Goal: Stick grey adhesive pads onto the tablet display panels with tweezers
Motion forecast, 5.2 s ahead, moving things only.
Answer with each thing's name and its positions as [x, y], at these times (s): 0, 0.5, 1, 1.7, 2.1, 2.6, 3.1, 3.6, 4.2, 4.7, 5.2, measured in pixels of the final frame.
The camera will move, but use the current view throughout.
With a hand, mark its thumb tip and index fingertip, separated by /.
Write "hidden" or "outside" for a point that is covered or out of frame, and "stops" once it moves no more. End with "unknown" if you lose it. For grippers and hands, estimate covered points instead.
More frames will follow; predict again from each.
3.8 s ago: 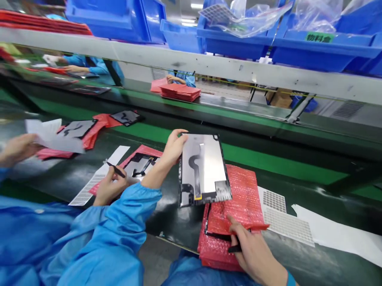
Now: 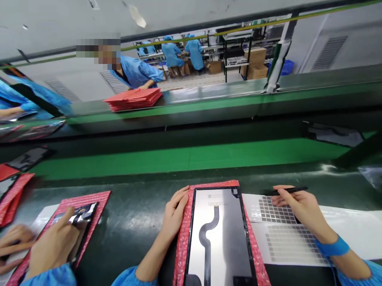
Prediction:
black tweezers: [286, 191] [286, 191] [285, 191] [282, 192] [282, 191] [281, 192] [281, 193] [265, 203] [267, 203] [267, 202] [288, 200]
left hand: [188, 195]/[193, 192] [223, 213]/[221, 197] [274, 246]/[266, 226] [282, 271]/[263, 222] [283, 270]/[263, 224] [263, 240]/[257, 235] [260, 271]/[246, 250] [263, 284]/[250, 236] [263, 284]/[251, 233] [260, 279]/[250, 228] [259, 275]/[249, 224]

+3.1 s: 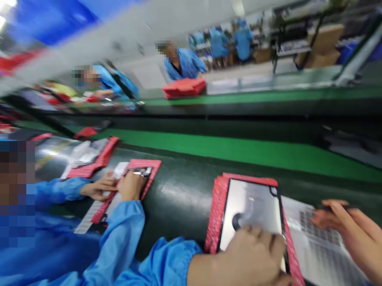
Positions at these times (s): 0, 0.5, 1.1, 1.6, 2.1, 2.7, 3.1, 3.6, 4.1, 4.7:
black tweezers: [337, 208] [313, 212] [315, 212] [315, 211] [348, 218] [363, 261] [359, 257] [355, 251] [275, 207] [247, 191]
small grey adhesive pad: hidden hidden hidden hidden hidden hidden hidden [313, 249] [246, 216] [229, 202]
left hand: [291, 274]/[276, 248] outside/[284, 237] outside/[286, 235] [290, 280]/[285, 230] [289, 277]/[285, 225] [289, 269]/[285, 220] [289, 269]/[285, 221] [292, 276]/[285, 226] [262, 278]/[265, 244] [253, 262]/[274, 264]
right hand: [332, 208]/[324, 210] [305, 209]/[300, 214] [304, 209]/[299, 216] [304, 208]/[299, 216] [334, 217]/[325, 217] [337, 253]/[332, 251] [336, 252]/[330, 249] [340, 245]/[335, 249] [264, 208]/[263, 211] [238, 190]/[240, 199]

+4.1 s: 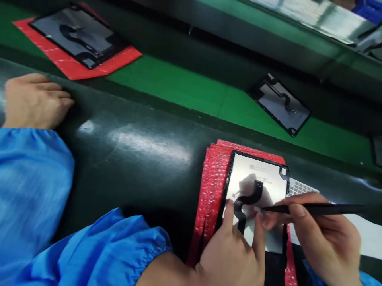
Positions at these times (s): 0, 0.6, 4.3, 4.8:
black tweezers: [313, 209] [264, 177] outside [326, 279]
red bubble wrap bag: hidden hidden [331, 279] [317, 268]
small grey adhesive pad: [257, 209] [228, 185] hidden hidden
left hand: [261, 262]/[260, 222] [246, 240]/[259, 232] unknown
right hand: [293, 207]/[285, 206] [249, 174]/[246, 182] outside [329, 272]/[331, 275]

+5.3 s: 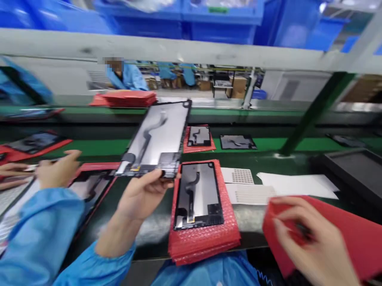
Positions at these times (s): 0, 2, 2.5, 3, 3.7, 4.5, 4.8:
black tweezers: [303, 230] [340, 277] [328, 250] [300, 184] [209, 189] [254, 160] [255, 165]
tablet display panel: [238, 142] hidden [209, 129] [191, 123] [181, 135] [199, 205] [196, 206]
red bubble wrap bag: [325, 237] [199, 195] [199, 195] [199, 195] hidden hidden hidden
red bubble wrap bag: hidden [357, 281] [331, 258] [276, 208] [215, 219] [201, 214] [201, 214]
right hand: [279, 231]/[283, 230] [340, 281]/[350, 285] unknown

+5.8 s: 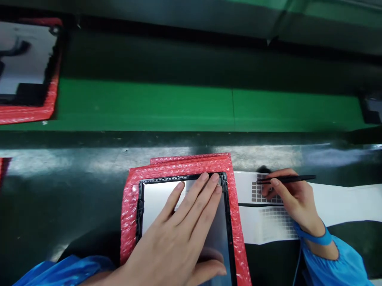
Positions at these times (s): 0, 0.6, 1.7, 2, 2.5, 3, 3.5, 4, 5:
black tweezers: [286, 180] [286, 178] [263, 214] [262, 210] [263, 210] [299, 215] [289, 221] [289, 219] [165, 229]
small grey adhesive pad: hidden [256, 183] [227, 233] [227, 231] [227, 230] hidden hidden hidden hidden
small grey adhesive pad: hidden hidden hidden hidden hidden hidden hidden [260, 221] [137, 244]
left hand: [234, 266]/[220, 194] outside/[227, 250] outside/[229, 234] outside/[229, 233] outside/[230, 228] outside/[225, 225] outside/[225, 226] outside/[228, 223] outside/[41, 189]
right hand: [271, 180]/[270, 179] [272, 178]/[270, 179] [254, 214]/[246, 221] [252, 212]/[244, 218] [253, 212]/[245, 218] [287, 218]/[275, 215] [272, 221]/[269, 219] [275, 219]/[270, 220] [144, 230]/[161, 232]

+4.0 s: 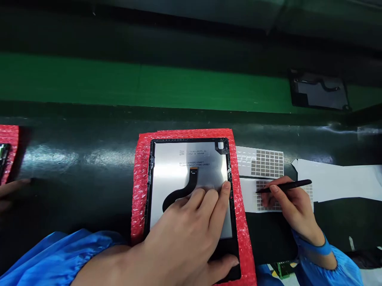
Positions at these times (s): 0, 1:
black tweezers: [284, 187] [171, 169]
small grey adhesive pad: [257, 191] [144, 191]
left hand: [231, 251]/[227, 187] outside/[57, 151]
right hand: [271, 187]/[267, 191] [152, 171]/[166, 181]

